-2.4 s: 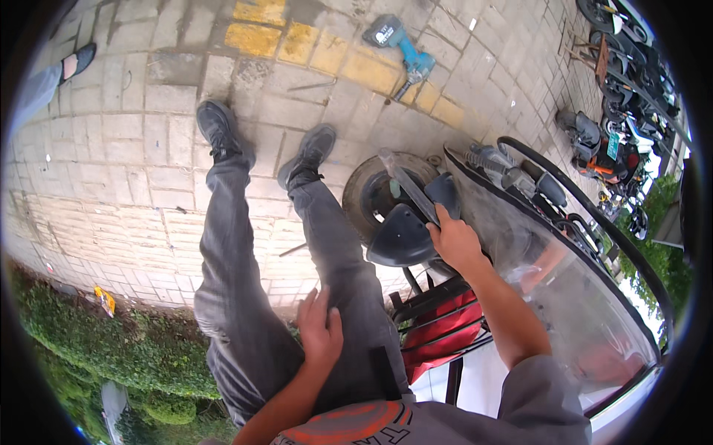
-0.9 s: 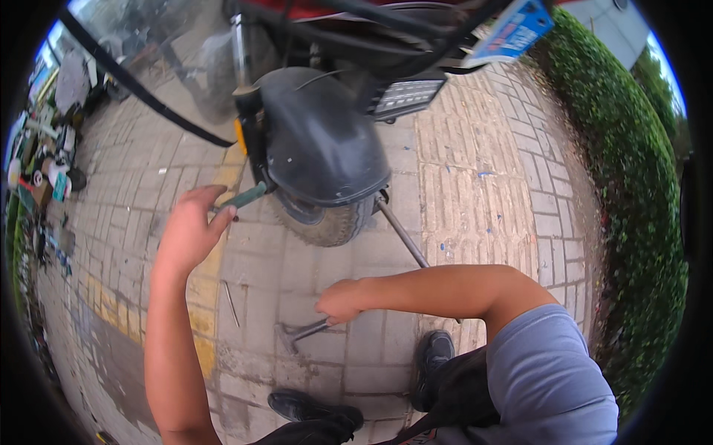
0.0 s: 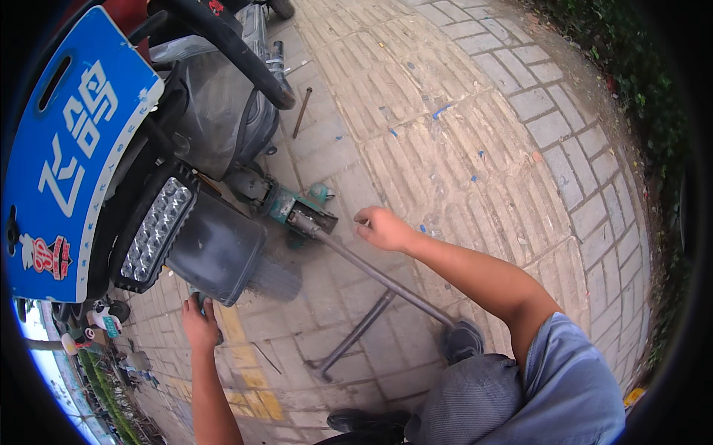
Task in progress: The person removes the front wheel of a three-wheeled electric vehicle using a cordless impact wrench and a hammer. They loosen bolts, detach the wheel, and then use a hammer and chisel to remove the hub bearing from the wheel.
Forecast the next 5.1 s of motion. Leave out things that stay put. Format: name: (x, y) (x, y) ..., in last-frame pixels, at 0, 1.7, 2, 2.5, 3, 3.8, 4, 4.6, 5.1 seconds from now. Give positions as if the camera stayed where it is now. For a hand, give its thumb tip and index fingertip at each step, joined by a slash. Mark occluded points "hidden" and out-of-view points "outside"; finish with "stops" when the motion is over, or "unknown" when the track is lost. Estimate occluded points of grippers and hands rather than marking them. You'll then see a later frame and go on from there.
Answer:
green-handled screwdriver: (199, 300) hidden hidden hidden hidden hidden hidden (199, 284) (180, 311)
long rusty axle bolt: (302, 112) (302, 112) (315, 108) (332, 116) (355, 194) stops
wheel with black tire: (271, 278) (271, 278) (271, 278) (271, 278) (271, 278) (271, 278) (236, 305) (269, 295) (267, 287)
right hand: (357, 229)/(357, 222) (304, 143)/(309, 136) (308, 136)/(320, 129) (335, 137)/(343, 141) (346, 242)/(350, 222) (250, 347)/(243, 290) (231, 347)/(237, 296) (228, 313)/(237, 261) (232, 305)/(235, 262)

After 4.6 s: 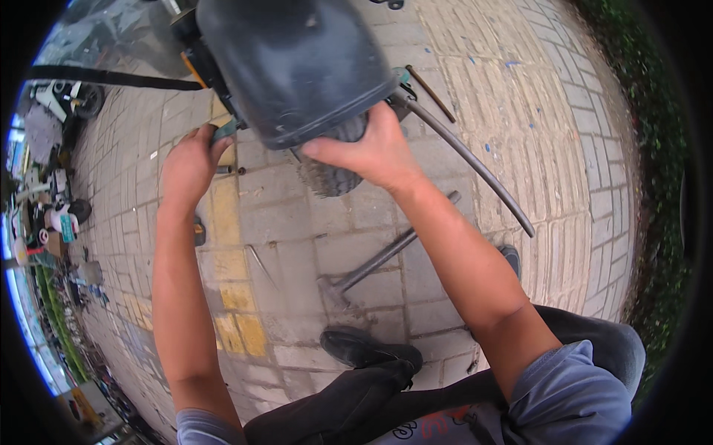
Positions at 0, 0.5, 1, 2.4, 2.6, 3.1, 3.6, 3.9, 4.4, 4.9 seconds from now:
green-handled screwdriver: (228, 129) (187, 162) (164, 242) (254, 258) stops
wheel with black tire: (332, 161) (338, 147) (343, 144) (256, 160) (265, 180) (269, 180) (266, 186) (268, 182) (268, 189) (263, 189)
drum brake plate assembly: hidden hidden hidden (270, 134) (285, 139) (299, 139) (294, 142) (291, 142) (294, 147) (297, 141)
left hand: (222, 141)/(209, 137) (176, 182)/(164, 180) (158, 261)/(151, 267) (229, 176)/(191, 155) (255, 177)/(213, 156) (264, 177)/(233, 153) (264, 191)/(218, 168) (273, 209)/(220, 191) (285, 210)/(218, 192) (268, 209)/(216, 183)
right hand: (306, 150)/(332, 89) (328, 132)/(340, 83) (335, 147)/(353, 89) (268, 143)/(290, 134) (279, 140)/(304, 132) (287, 137)/(298, 131) (286, 145)/(299, 135) (291, 157)/(313, 144) (288, 157)/(299, 144) (292, 150)/(301, 136)

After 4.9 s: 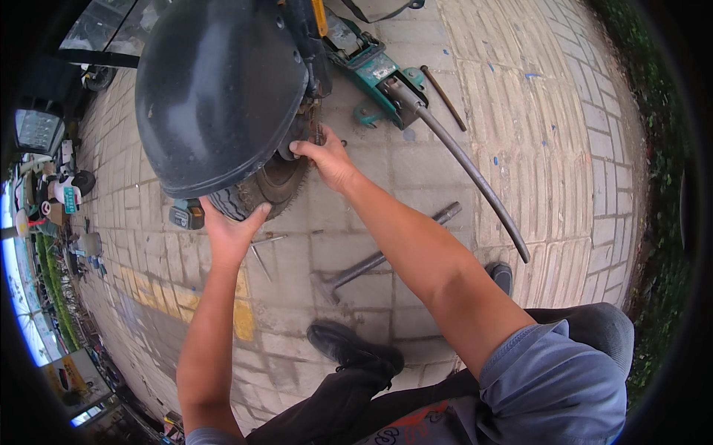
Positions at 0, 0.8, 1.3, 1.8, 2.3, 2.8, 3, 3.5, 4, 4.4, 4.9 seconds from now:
metal hammer: (379, 258) (379, 258) (379, 258) (379, 258) (379, 258) (379, 258) (379, 258) (379, 258) (413, 246) (520, 190) (520, 190)
wheel with black tire: (265, 178) (261, 188) (239, 296) (229, 358) (212, 347) (214, 345) (213, 337) (217, 331) (238, 333) (302, 278) (371, 250)
steel jack handle pipe: (480, 180) (480, 180) (480, 180) (480, 180) (480, 180) (467, 165) (481, 170) (535, 123) stops
drum brake plate assembly: (301, 136) (334, 91) stops
left hand: (265, 204)/(215, 174) (233, 235)/(203, 208) (223, 355)/(178, 315) (198, 389)/(187, 389) (161, 356)/(164, 352) (163, 353)/(164, 352) (168, 341)/(162, 342) (183, 320)/(174, 311) (220, 333)/(193, 317) (298, 323)/(244, 266) (328, 253)/(327, 219)
right hand: (295, 145)/(306, 129) (343, 168)/(365, 143) (332, 186)/(344, 159) (360, 266)/(356, 263) (384, 245)/(379, 238) (453, 178)/(462, 148) (470, 184)/(483, 189) (463, 223)/(459, 200) (443, 234)/(436, 230) (478, 269)/(465, 226) (456, 296)/(427, 229)

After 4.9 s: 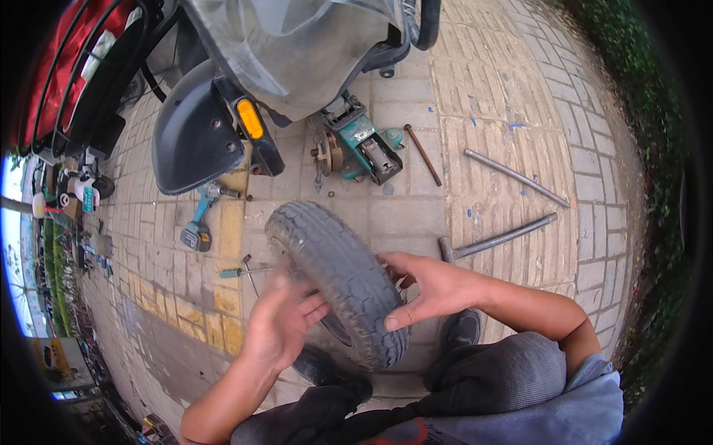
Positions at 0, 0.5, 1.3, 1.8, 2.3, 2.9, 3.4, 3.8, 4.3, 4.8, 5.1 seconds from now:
metal hammer: (501, 238) (501, 238) (501, 238) (491, 258) (490, 284) (493, 296) (500, 292) (541, 265) (444, 322) (466, 309) (437, 303)
green-handled screwdriver: (243, 271) (243, 271) (247, 280) (259, 282) (339, 231) (313, 231) (328, 250) (363, 247) (372, 238) (368, 232) (372, 230)
wheel with black tire: (338, 285) (374, 220) (377, 212) stops
left hand: (278, 276)/(296, 255) (269, 312)/(266, 302) (242, 297)/(237, 287) (238, 311)/(231, 298) (286, 276)/(289, 260) (321, 280)/(315, 256) (352, 255)/(336, 238) (376, 245)/(363, 231) (378, 243)/(364, 227) (376, 238)/(362, 222) (380, 236)/(365, 221)
right hand: (382, 326)/(375, 272) (418, 193)/(414, 166) (499, 260)/(502, 237) (497, 266)/(502, 255) (496, 306)/(504, 301) (505, 313)/(512, 307) (502, 315)/(512, 311) (537, 302)/(549, 295) (469, 326)/(483, 301) (465, 351)/(488, 327) (459, 345)/(486, 337)

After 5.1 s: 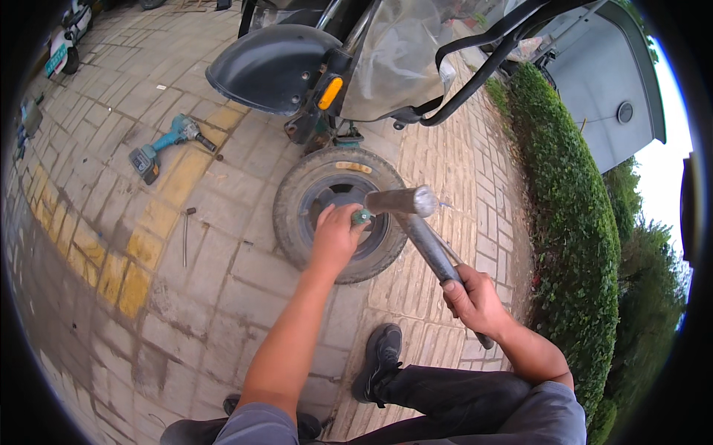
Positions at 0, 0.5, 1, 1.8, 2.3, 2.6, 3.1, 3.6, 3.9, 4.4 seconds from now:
metal hammer: (435, 254) (490, 237) (553, 234) (444, 249) (406, 244) (564, 241) (516, 256) (463, 227) (466, 281) (459, 307)
green-handled screwdriver: (361, 217) (362, 217) (364, 213) (341, 220) (344, 216) (345, 214) (354, 212) (372, 220) (392, 246) (378, 248)
left hand: (366, 223)/(358, 208) (369, 220)/(361, 207) (369, 217)/(359, 203) (350, 227)/(340, 214) (353, 223)/(344, 209) (352, 221)/(341, 209) (355, 221)/(347, 209) (374, 231)/(369, 214) (391, 255)/(396, 236) (369, 252)/(379, 236)
right hand: (446, 285)/(451, 294) (484, 285)/(474, 287) (527, 286)/(496, 281) (443, 284)/(448, 278) (430, 278)/(446, 259) (453, 286)/(462, 260) (449, 282)/(462, 266) (466, 263)/(480, 256) (460, 299)/(471, 290) (445, 318)/(457, 307)

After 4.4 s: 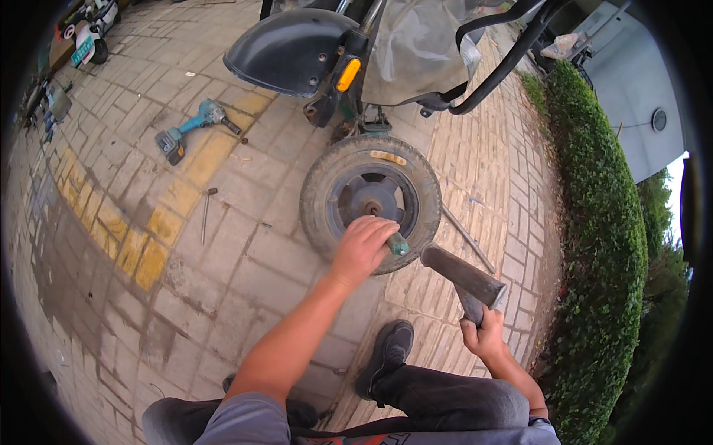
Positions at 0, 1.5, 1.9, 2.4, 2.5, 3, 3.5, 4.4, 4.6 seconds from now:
metal hammer: (474, 309) (500, 331) (490, 332) (477, 258) (486, 243) (444, 257) (453, 247) (488, 221) (562, 274)
green-handled screwdriver: (391, 238) (391, 242) (395, 242) (375, 217) (367, 205) (352, 209) (358, 202) (380, 186) (384, 186)
left hand: (382, 241)/(392, 225) (381, 245)/(390, 228) (385, 245)/(394, 229) (374, 222)/(376, 206) (372, 215)/(369, 200) (355, 217)/(350, 200) (360, 210)/(357, 193) (377, 195)/(373, 181) (385, 198)/(380, 182)
right hand: (458, 320)/(471, 309) (464, 333)/(473, 321) (456, 335)/(471, 322) (466, 278)/(478, 282) (473, 256)/(481, 267) (437, 262)/(442, 266) (443, 248)/(449, 256) (480, 254)/(487, 261) (486, 279)/(493, 263)

